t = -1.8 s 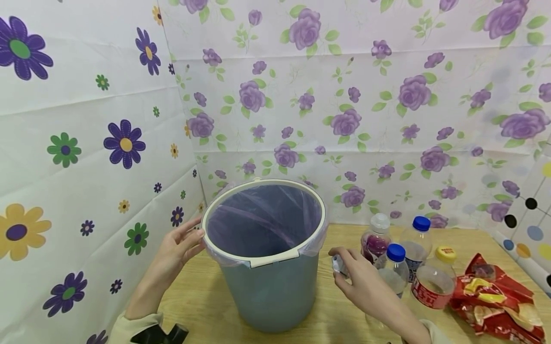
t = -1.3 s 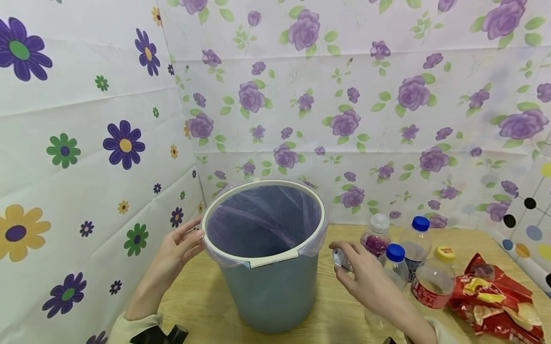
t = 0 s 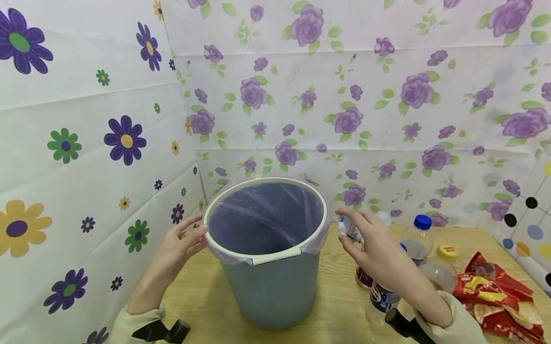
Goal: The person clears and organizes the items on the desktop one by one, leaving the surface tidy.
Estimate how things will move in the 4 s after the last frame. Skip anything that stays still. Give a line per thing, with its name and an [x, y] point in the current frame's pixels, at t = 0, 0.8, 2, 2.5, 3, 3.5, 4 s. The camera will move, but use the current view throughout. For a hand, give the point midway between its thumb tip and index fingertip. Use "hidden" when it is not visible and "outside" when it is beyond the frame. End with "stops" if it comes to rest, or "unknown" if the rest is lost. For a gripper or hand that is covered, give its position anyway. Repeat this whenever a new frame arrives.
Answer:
crumpled white paper ball: [348, 227] [342, 211] [309, 189] hidden hidden hidden hidden
right hand: [332, 222] [329, 206] [296, 186] [298, 189] [318, 196] [341, 207] [362, 220]

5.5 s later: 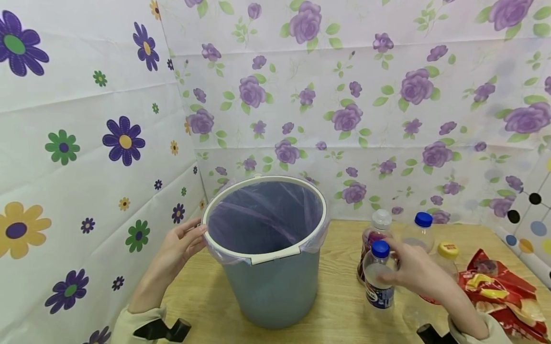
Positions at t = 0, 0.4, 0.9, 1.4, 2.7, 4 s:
clear Pepsi bottle with blue cap: [379, 279] [377, 276] [372, 257] [370, 239] [368, 186] [327, 168]
right hand: [371, 256] [369, 253] [367, 240] [374, 217] [382, 174] [345, 159]

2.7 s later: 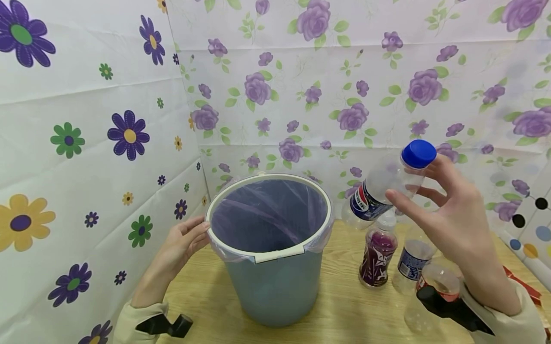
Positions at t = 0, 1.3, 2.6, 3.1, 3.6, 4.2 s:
clear Pepsi bottle with blue cap: [381, 188] [346, 170] hidden hidden hidden hidden
purple bottle with white cap: [379, 251] [379, 251] [379, 251] [379, 251] [378, 249] [375, 239]
right hand: [391, 175] [353, 159] [378, 193] [375, 213] [375, 226] [372, 219]

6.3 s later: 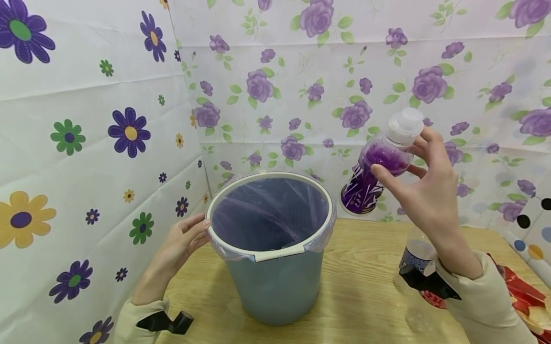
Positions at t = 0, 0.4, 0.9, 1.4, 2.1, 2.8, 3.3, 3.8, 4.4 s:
purple bottle with white cap: [379, 164] [377, 150] [337, 168] [272, 232] stops
clear bottle with red label and yellow cap: [434, 297] [434, 297] [434, 297] [434, 297] [434, 297] [434, 297] [441, 290] [443, 287] [434, 276]
right hand: [383, 148] [382, 136] [351, 154] [341, 165] [410, 193] [437, 237] [433, 264] [431, 262] [427, 248]

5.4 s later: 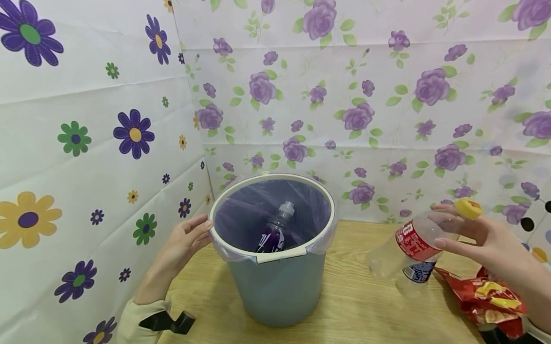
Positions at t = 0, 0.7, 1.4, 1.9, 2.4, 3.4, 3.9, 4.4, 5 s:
clear bottle with red label and yellow cap: [418, 240] [415, 223] [412, 200] [412, 184] [406, 174] [328, 200] [305, 238] stops
right hand: [426, 219] [427, 206] [428, 184] [430, 170] [422, 161] [348, 164] [374, 180] [411, 189] [433, 202]

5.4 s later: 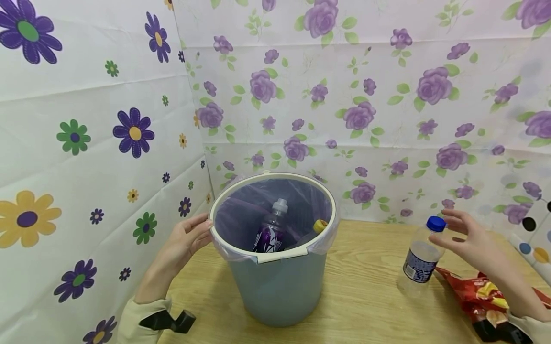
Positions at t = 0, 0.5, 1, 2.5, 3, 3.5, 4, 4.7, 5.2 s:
clear bottle with blue label and blue cap: [422, 257] [422, 257] [422, 255] [413, 230] [406, 222] [399, 211] [392, 202] [393, 184] [394, 169]
right hand: [428, 220] [420, 234] [418, 234] [415, 212] [409, 206] [402, 195] [399, 184] [404, 166] [401, 151]

